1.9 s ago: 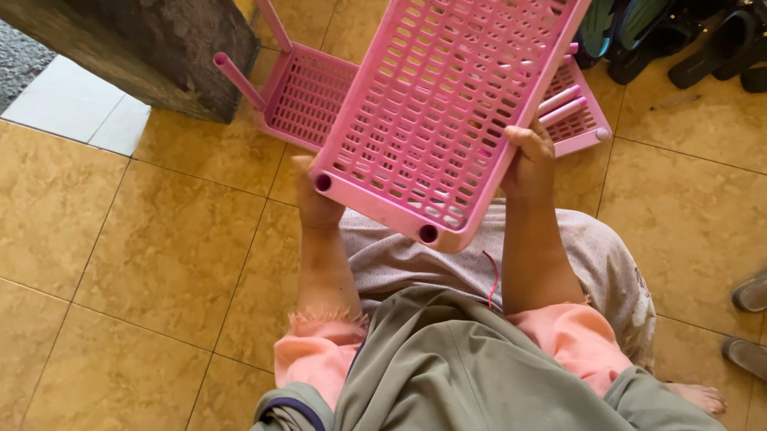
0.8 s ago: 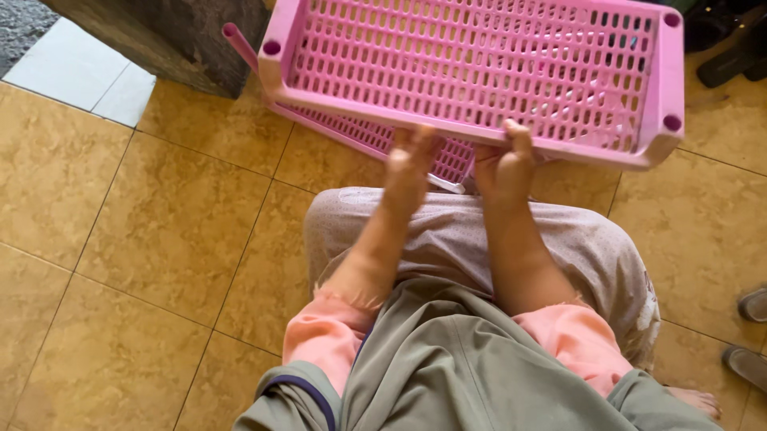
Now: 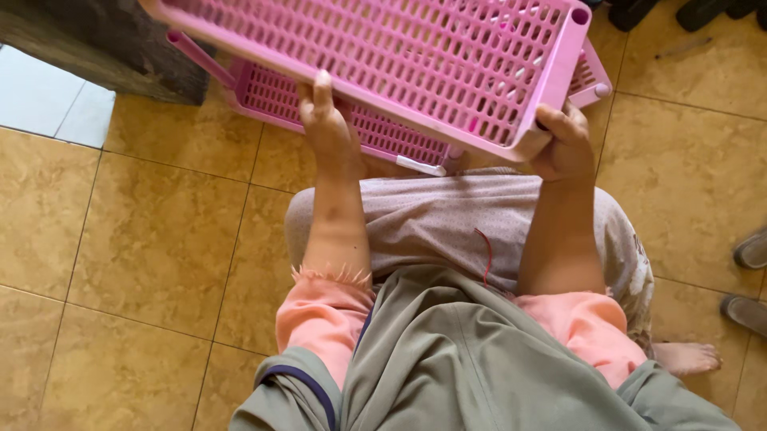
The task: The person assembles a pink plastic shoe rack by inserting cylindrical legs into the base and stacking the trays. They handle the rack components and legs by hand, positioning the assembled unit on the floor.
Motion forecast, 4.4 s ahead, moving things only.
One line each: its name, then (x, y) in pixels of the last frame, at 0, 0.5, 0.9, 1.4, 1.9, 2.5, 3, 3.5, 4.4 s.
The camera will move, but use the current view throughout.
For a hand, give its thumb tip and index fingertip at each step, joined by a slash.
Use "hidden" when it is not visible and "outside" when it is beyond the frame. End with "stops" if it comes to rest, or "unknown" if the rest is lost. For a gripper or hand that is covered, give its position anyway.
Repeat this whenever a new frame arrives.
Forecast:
pink perforated top tray: (383, 42) (405, 35) (369, 31) (347, 33) (334, 23) (326, 5) (336, 1) (328, 12) (313, 24)
left hand: (323, 77)/(316, 58) (412, 86)/(389, 68) (404, 87)/(379, 69) (399, 102)/(372, 81) (400, 96)/(375, 76) (396, 93)/(382, 88) (400, 100)/(372, 77) (399, 103)/(375, 84) (399, 108)/(375, 94)
right hand: (553, 105)/(537, 73) (503, 85)/(496, 64) (489, 80)/(483, 73) (484, 87)/(484, 75) (482, 77)/(481, 67) (517, 53)/(511, 49) (496, 9)/outside (521, 9)/outside (453, 4)/outside

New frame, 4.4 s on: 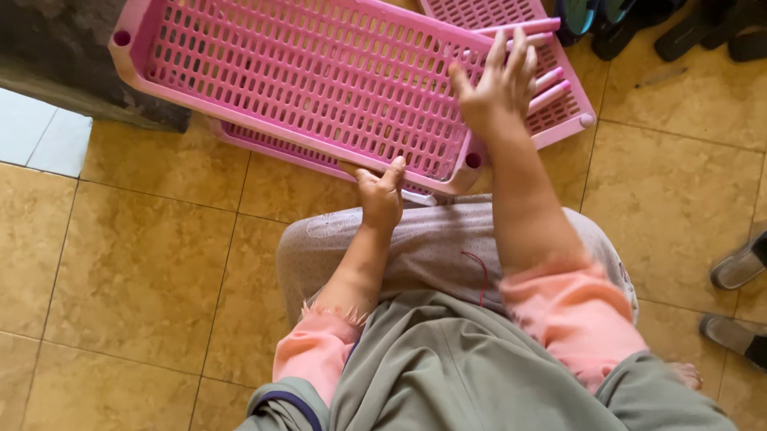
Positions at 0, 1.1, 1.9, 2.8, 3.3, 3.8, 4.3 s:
pink perforated top tray: (312, 81) (329, 95) (327, 88) (290, 101) (292, 91) (318, 65) (602, 71)
pink rack base with upright legs: (336, 132) (336, 132) (347, 132) (328, 132) (339, 109) (356, 105) (518, 107)
left hand: (399, 161)/(374, 145) (404, 164)/(368, 143) (359, 169)/(348, 160) (307, 166)/(301, 155) (305, 186)/(296, 181) (258, 197)/(200, 186) (432, 170)/(378, 113)
right hand: (454, 66)/(505, 29) (447, 181)/(460, 158) (486, 129)/(513, 125) (370, 112)/(394, 92) (362, 80)/(378, 59) (385, 80)/(388, 56) (644, 123)/(669, 101)

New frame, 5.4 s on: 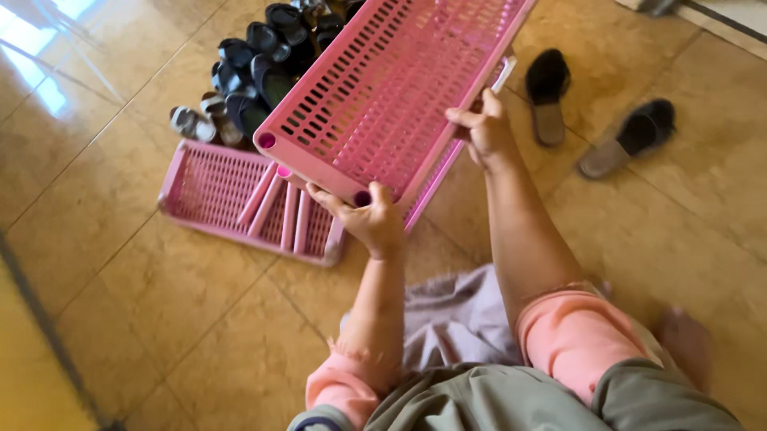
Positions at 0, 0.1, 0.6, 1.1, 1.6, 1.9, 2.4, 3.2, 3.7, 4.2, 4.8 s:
pink perforated top tray: (401, 78) (409, 64) (477, 2) (520, 45) (512, 112) (492, 131) (508, 98) (556, 64) stops
pink rack base with upright legs: (413, 108) (420, 87) (476, 19) (516, 63) (505, 131) (487, 147) (504, 117) (544, 87) (538, 88) (545, 86) (544, 92)
left hand: (372, 184)/(311, 179) (393, 166)/(328, 163) (464, 109)/(410, 98) (489, 175)/(463, 168) (474, 269)/(445, 258) (471, 286)/(454, 272) (465, 271)/(429, 253) (452, 199)/(422, 168) (455, 186)/(429, 156) (458, 165)/(429, 155) (466, 155)/(438, 136)
right hand: (453, 110)/(461, 83) (473, 93)/(481, 61) (542, 60)/(519, 50) (534, 182)/(506, 163) (505, 277)/(489, 262) (498, 291)/(485, 271) (492, 266)/(494, 255) (541, 209)/(552, 226) (535, 197)/(577, 216) (534, 193)/(585, 204) (531, 180)/(596, 191)

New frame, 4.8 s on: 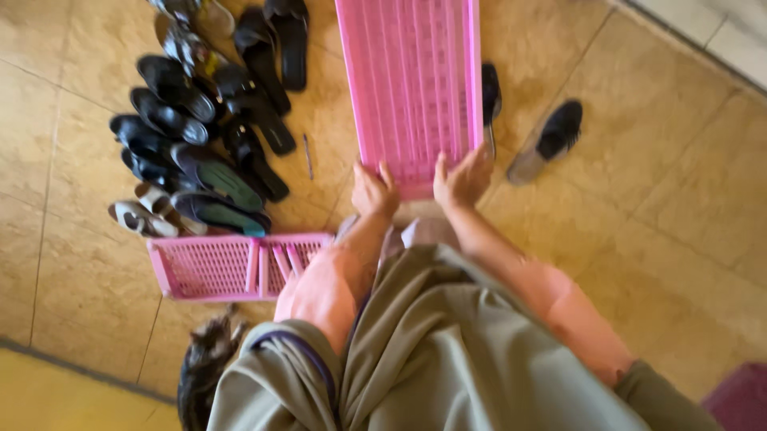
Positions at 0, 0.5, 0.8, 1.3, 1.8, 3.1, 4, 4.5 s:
pink perforated top tray: (410, 72) (383, 103) (366, 127) (405, 131) (441, 149) (489, 168) (441, 180) (472, 258)
pink rack base with upright legs: (412, 90) (387, 109) (374, 129) (409, 134) (437, 147) (465, 140) (434, 136) (445, 192)
black slide sandal with tan insole: (490, 105) (490, 105) (490, 105) (490, 105) (490, 105) (490, 105) (490, 105) (484, 221)
left hand: (382, 158)/(358, 153) (356, 170)/(347, 175) (334, 186)/(324, 184) (332, 169)/(315, 161) (385, 221)/(367, 215) (376, 123)/(363, 109) (370, 133)/(341, 111) (415, 208)/(415, 195)
right hand: (440, 151)/(486, 138) (437, 170)/(457, 167) (417, 186)/(424, 177) (425, 178)/(430, 174) (448, 163)/(457, 157) (501, 166)/(502, 160) (455, 189)/(458, 192) (471, 235)/(510, 234)

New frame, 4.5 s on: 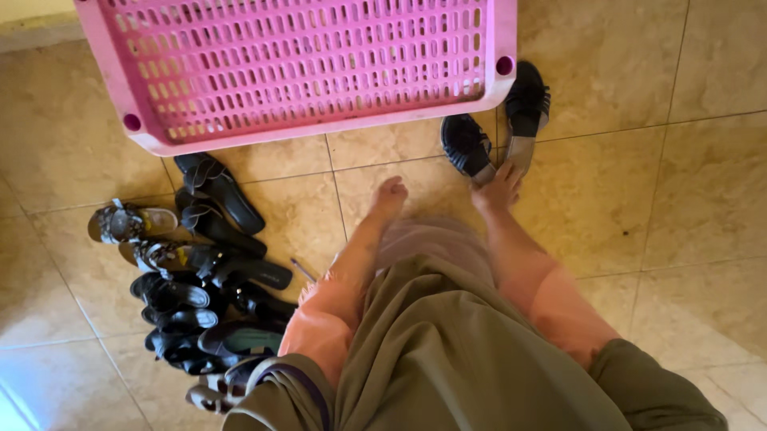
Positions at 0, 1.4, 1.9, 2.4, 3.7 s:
black slide sandal with tan insole: (471, 156) (417, 122) (404, 84) (404, 84) hidden
black slide sandal with tan insole: (525, 117) (525, 117) (495, 164) (460, 96) hidden
left hand: (406, 186)/(401, 176) (415, 178)/(415, 162) (441, 180)/(431, 167) (420, 150)/(412, 137) (363, 228)/(364, 177)
right hand: (475, 183)/(511, 161) (448, 156)/(471, 146) (461, 203)/(487, 192) (432, 142)/(465, 124) (378, 214)/(399, 171)

